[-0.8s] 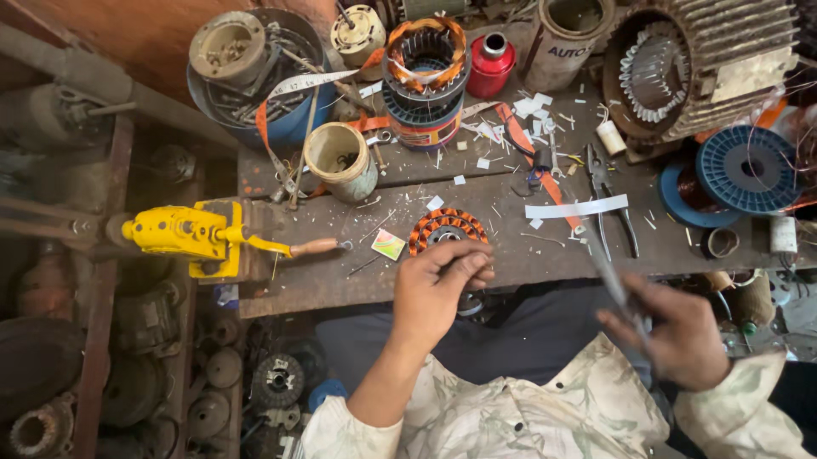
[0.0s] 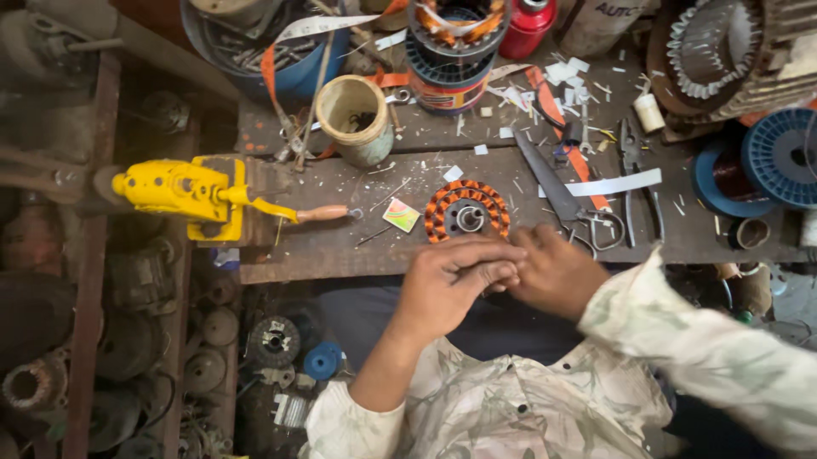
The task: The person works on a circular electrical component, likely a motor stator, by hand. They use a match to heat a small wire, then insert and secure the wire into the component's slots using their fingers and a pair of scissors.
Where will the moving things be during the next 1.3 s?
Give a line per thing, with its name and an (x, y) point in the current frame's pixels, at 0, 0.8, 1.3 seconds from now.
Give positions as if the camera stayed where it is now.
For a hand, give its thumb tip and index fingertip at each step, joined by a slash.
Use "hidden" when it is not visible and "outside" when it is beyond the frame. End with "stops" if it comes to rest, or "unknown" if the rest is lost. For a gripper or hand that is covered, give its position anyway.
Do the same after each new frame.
left hand: (498, 263)/(511, 246) (478, 265)/(422, 218) (471, 262)/(425, 219)
right hand: (512, 276)/(506, 259) (520, 268)/(507, 249) (486, 279)/(461, 264)

